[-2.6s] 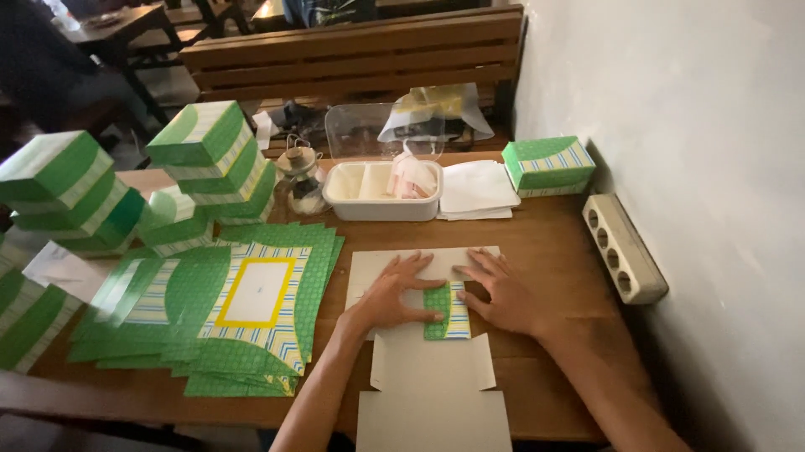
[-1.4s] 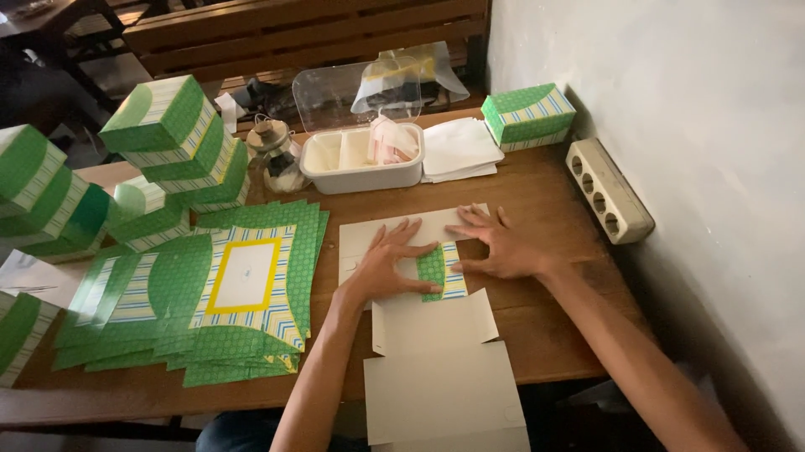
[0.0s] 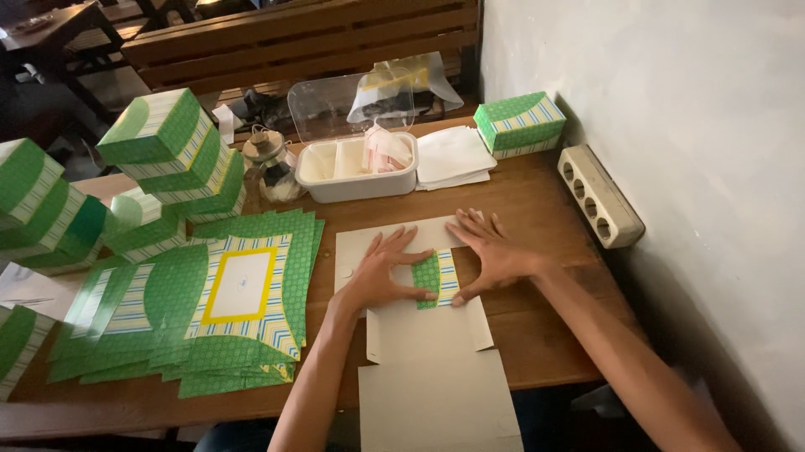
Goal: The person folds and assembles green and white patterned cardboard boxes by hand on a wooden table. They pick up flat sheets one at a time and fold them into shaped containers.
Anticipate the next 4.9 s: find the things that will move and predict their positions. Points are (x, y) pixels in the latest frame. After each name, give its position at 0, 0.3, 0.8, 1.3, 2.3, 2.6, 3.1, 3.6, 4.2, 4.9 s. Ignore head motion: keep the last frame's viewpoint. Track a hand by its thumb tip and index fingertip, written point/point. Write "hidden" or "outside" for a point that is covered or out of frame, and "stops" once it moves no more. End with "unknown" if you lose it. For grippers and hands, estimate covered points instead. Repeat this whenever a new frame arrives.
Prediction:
left hand: (434, 303)/(435, 253) (434, 303)/(434, 254) (433, 303)/(433, 255) (435, 302)/(433, 257) (434, 302)/(432, 256) (435, 303)/(432, 255) (435, 303)/(433, 256) (437, 305)/(434, 256) (389, 272)/(355, 234) (382, 257)/(364, 236)
right hand: (450, 312)/(444, 227) (440, 268)/(445, 225) (444, 259)/(448, 220) (449, 306)/(448, 225) (441, 255)/(452, 219) (446, 291)/(445, 226) (450, 314)/(448, 225) (443, 254)/(457, 218) (441, 288)/(443, 224) (442, 291)/(437, 249)

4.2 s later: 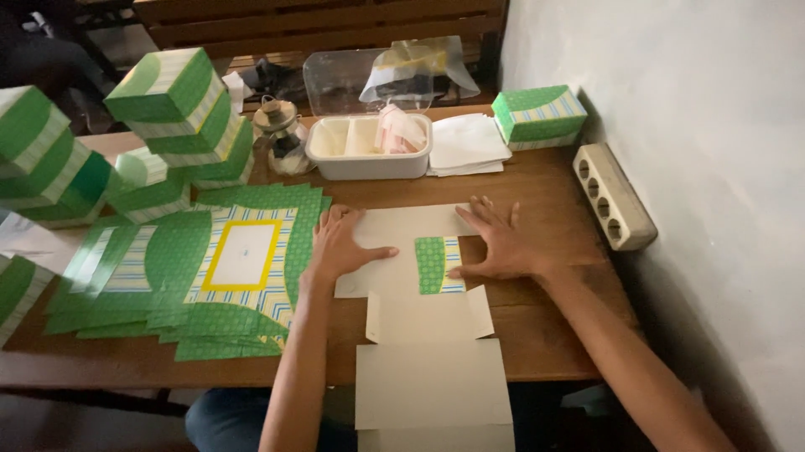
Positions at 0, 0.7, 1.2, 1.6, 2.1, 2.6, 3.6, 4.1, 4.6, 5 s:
green and white patterned cardboard box blank: (426, 314) (434, 315) (430, 297) (435, 297) (446, 300) (458, 305) (467, 310) stops
left hand: (396, 255)/(365, 214) (390, 239)/(373, 217) (375, 206)/(358, 192) (368, 202)/(376, 212) (418, 254)/(419, 226) (425, 254)/(426, 231) (419, 274)/(412, 214) (422, 288)/(416, 220) (411, 244)/(413, 219) (427, 280)/(418, 221)
right hand: (448, 275)/(455, 211) (449, 278)/(447, 236) (482, 235)/(489, 217) (487, 234)/(484, 206) (459, 253)/(461, 233) (463, 244)/(459, 235) (450, 261)/(440, 246) stops

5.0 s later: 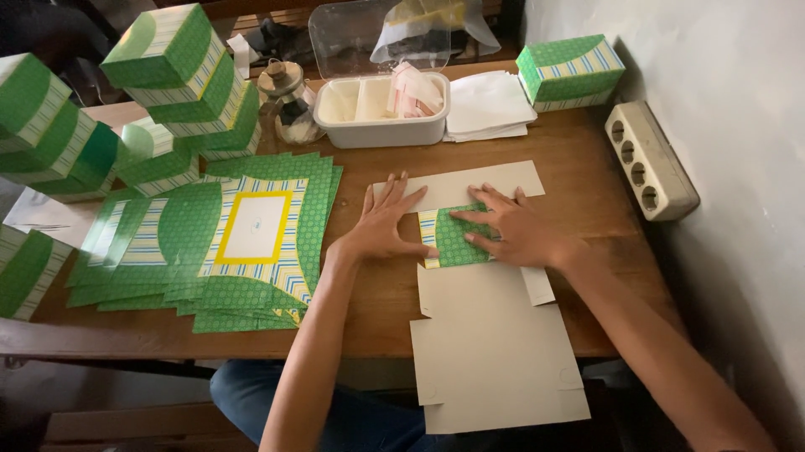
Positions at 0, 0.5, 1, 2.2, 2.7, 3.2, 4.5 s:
green and white patterned cardboard box blank: (479, 284) (479, 282) (481, 283) (482, 282) (479, 283) (477, 291) (511, 307)
left hand: (437, 254)/(428, 191) (439, 259)/(431, 192) (425, 212)/(433, 197) (422, 214)/(433, 194) (434, 255)/(430, 194) (439, 264)/(443, 212) (437, 202)/(460, 193)
right hand: (463, 235)/(453, 218) (463, 234)/(453, 217) (464, 235)/(452, 218) (464, 235)/(453, 218) (464, 235)/(458, 207) (457, 243)/(462, 207) (523, 185)/(499, 169)

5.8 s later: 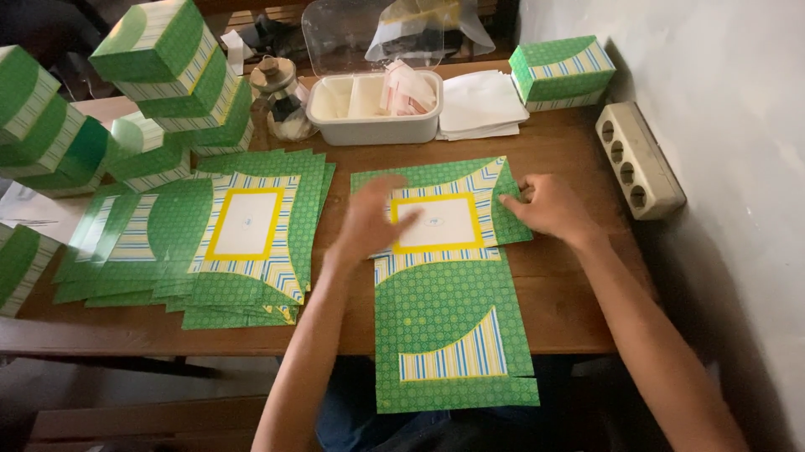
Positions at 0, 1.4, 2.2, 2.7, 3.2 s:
left hand: (418, 211)/(408, 179) (465, 254)/(461, 199) stops
right hand: (497, 198)/(513, 200) (473, 289)/(471, 244) (465, 224)/(470, 195) (472, 187)/(485, 158) (477, 289)/(476, 248)

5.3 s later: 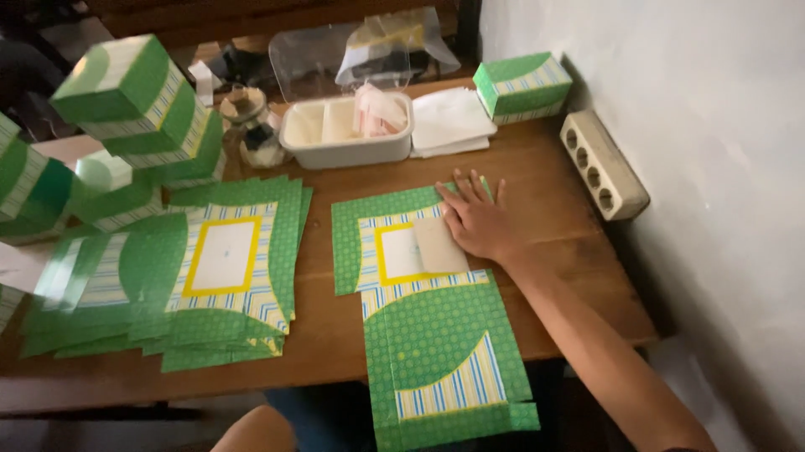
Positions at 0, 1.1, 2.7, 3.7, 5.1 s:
green and white patterned cardboard box blank: (434, 306) (436, 301) (437, 299) (424, 307) (443, 290)
left hand: outside (343, 141)/(346, 120) outside/(433, 392) (439, 268)/(435, 220) (457, 256)/(445, 207)
right hand: (445, 209)/(435, 186) (449, 206)/(441, 183) (449, 203)/(441, 180) (453, 240)/(459, 214) (464, 227)/(474, 198)

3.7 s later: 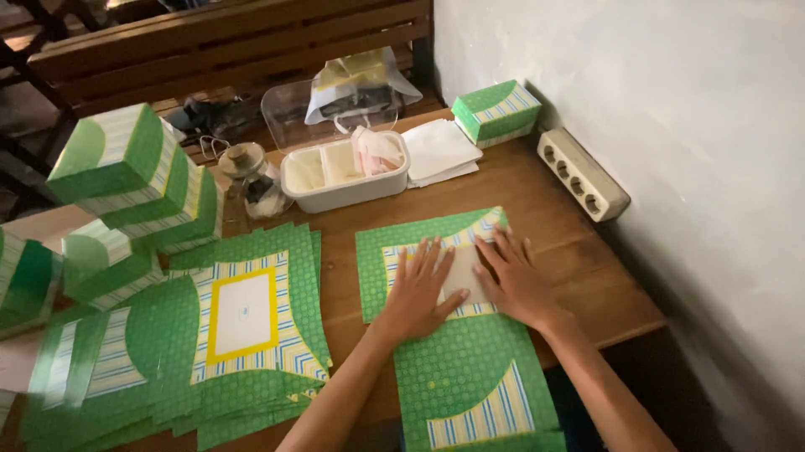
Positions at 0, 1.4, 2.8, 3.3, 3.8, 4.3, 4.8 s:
green and white patterned cardboard box blank: (459, 336) (472, 316) (485, 318) (498, 317) (506, 313) (515, 315) (509, 283)
left hand: (470, 296)/(453, 250) (482, 282)/(460, 237) (450, 272)/(410, 208) (451, 276)/(418, 224) (450, 276)/(420, 228) (442, 230)/(439, 213) (458, 238)/(443, 234)
right hand: (475, 267)/(472, 241) (482, 253)/(483, 224) (470, 226)/(461, 211) (472, 229)/(461, 211) (472, 234)/(460, 210) (490, 190)/(503, 195) (539, 156)/(546, 163)

